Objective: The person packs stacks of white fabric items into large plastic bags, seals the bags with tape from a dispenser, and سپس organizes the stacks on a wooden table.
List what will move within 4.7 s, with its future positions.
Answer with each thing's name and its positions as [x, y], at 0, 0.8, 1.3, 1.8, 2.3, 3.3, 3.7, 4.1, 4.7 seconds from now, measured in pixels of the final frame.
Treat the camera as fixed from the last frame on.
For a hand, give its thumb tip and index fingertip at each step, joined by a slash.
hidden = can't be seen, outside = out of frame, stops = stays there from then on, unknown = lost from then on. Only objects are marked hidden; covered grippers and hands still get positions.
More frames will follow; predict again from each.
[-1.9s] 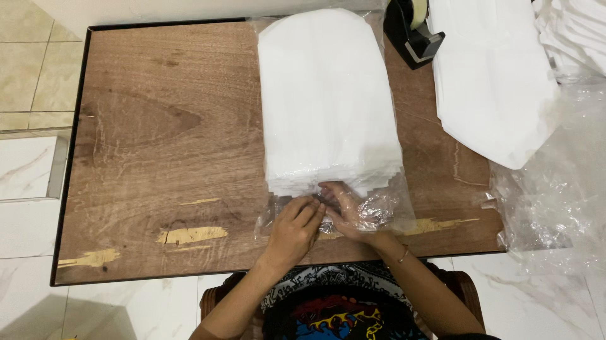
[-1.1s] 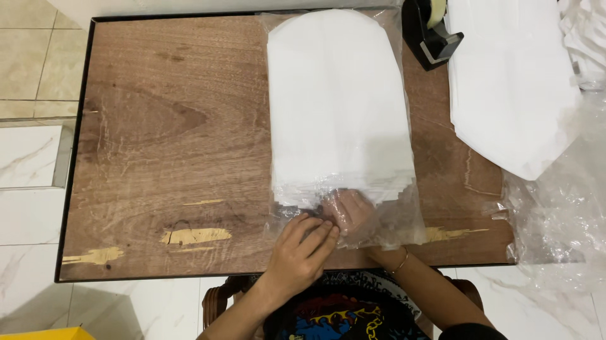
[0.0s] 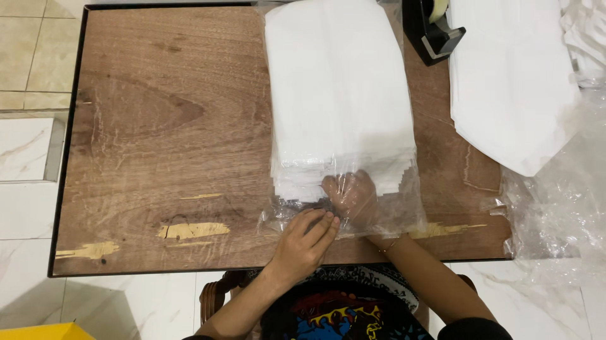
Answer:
clear plastic bag of stacked white fabric: [340, 110] [339, 106] [341, 104] [339, 98] [336, 95] [337, 89] stops
left hand: [332, 227]/[337, 221] [328, 234]/[336, 222] [327, 234]/[336, 222] [335, 224]/[337, 217] [329, 218]/[334, 206] [321, 190]/[326, 183] [323, 192]/[325, 185] [326, 193]/[327, 184] [269, 11]/[273, 19]
right hand: [355, 179]/[338, 174] [324, 193]/[325, 182] [325, 211]/[332, 202] [316, 192]/[327, 175] [319, 189]/[325, 179] [339, 191]/[335, 167] [349, 193]/[351, 177] [359, 184]/[355, 182] [351, 194]/[349, 196]

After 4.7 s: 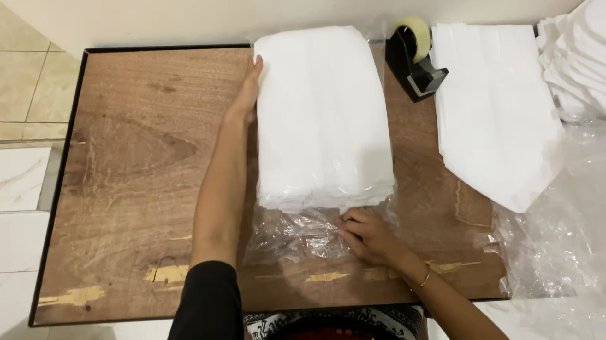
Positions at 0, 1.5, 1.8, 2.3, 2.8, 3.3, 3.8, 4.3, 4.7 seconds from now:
clear plastic bag of stacked white fabric: [322, 128] [328, 127] [328, 124] [329, 125] [328, 116] [326, 113] [327, 109] [327, 106] [329, 103]
left hand: [257, 58]/[262, 62] [306, 195]/[304, 211] [316, 255]/[317, 221] [318, 240]/[315, 217] [309, 228]/[305, 210] [305, 263]/[298, 208] [294, 221]/[299, 204] [306, 194]/[310, 187] [280, 229]/[285, 198]
right hand: [340, 231]/[339, 233] [340, 235]/[338, 234] [337, 232]/[344, 235] [340, 227]/[340, 222] [342, 215]/[343, 211] [335, 250]/[342, 205] [354, 210]/[356, 206] [366, 193]/[368, 186] [371, 178]/[369, 175]

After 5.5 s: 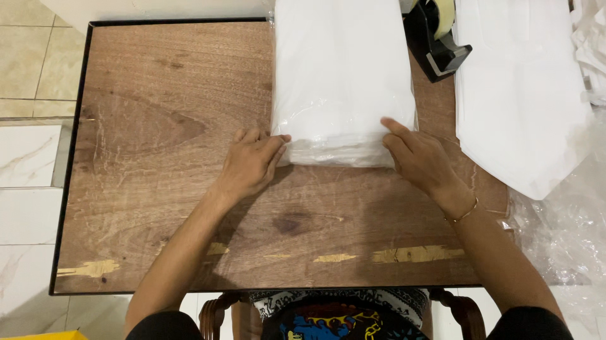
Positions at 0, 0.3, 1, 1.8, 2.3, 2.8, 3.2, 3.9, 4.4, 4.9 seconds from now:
left hand: [284, 148]/[282, 148] [282, 135]/[282, 142] [330, 138]/[322, 139] [330, 125]/[324, 130] [332, 125]/[323, 130] [332, 124]/[324, 131] [334, 132]/[314, 125] [374, 176]/[368, 143] [362, 159]/[354, 121] [370, 170]/[365, 133]
right hand: [387, 141]/[387, 141] [382, 128]/[381, 131] [384, 130]/[387, 133] [388, 103]/[393, 106] [382, 115]/[401, 122] [342, 138]/[360, 122] [345, 118]/[356, 122] [345, 112]/[355, 117] [355, 120]/[368, 119] [366, 110]/[376, 118]

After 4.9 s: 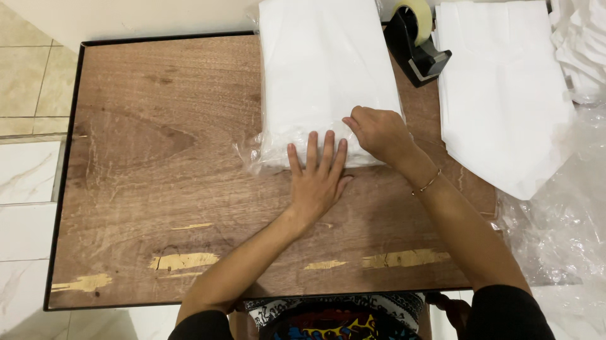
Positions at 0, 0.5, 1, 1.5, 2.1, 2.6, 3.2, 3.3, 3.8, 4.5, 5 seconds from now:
left hand: [355, 178]/[347, 142] [359, 172]/[357, 135] [357, 166]/[363, 137] [354, 167]/[364, 136] [352, 169]/[366, 135] [356, 170]/[361, 134] [311, 135]/[296, 133] [310, 131]/[295, 134] [311, 134]/[309, 126] [362, 172]/[363, 137] [355, 177]/[371, 143]
right hand: [347, 119]/[358, 126] [349, 121]/[362, 124] [404, 98]/[398, 108] [416, 120]/[417, 125] [420, 132]/[413, 138] [358, 133]/[367, 120] [352, 122]/[362, 125] [347, 128]/[361, 125] [337, 127]/[354, 129] [362, 102]/[361, 104] [389, 83]/[378, 91]

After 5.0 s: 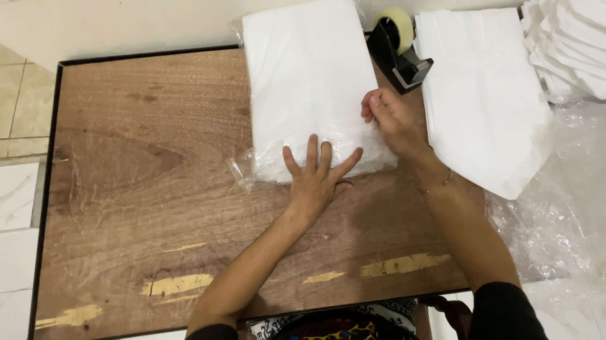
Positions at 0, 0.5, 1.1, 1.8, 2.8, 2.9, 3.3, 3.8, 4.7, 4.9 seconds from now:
strip of clear tape: hidden hidden [422, 61] [428, 72] [422, 83] [422, 83] [440, 97] [381, 157] [372, 157] [387, 161]
left hand: [349, 187]/[363, 153] [309, 171]/[360, 151] [310, 171]/[360, 149] [331, 164]/[358, 151] [330, 163]/[359, 150] [330, 163]/[359, 150] [333, 169]/[361, 151] [335, 177]/[357, 152] stops
right hand: [377, 94]/[367, 102] [417, 58]/[418, 64] [427, 46]/[426, 58] [435, 65]/[436, 75] [421, 78]/[424, 90] [419, 79]/[422, 91] [440, 92]/[443, 95] [384, 166]/[378, 151] [375, 165]/[371, 157] [394, 167]/[386, 165]

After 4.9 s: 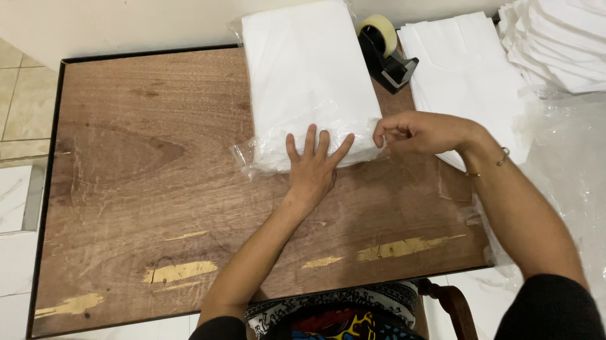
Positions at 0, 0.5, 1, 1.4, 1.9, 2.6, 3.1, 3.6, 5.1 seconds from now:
strip of clear tape: [381, 144] [352, 142] [348, 126] [342, 139] [342, 133] [345, 119] [344, 114] [343, 114] [352, 121]
right hand: [387, 150]/[380, 148] [360, 153]/[367, 147] [358, 132]/[364, 124] [355, 149]/[359, 142] [350, 146]/[352, 129] [353, 126]/[357, 126] [348, 116]/[348, 117] [346, 115]/[348, 115] [400, 54]/[408, 64]

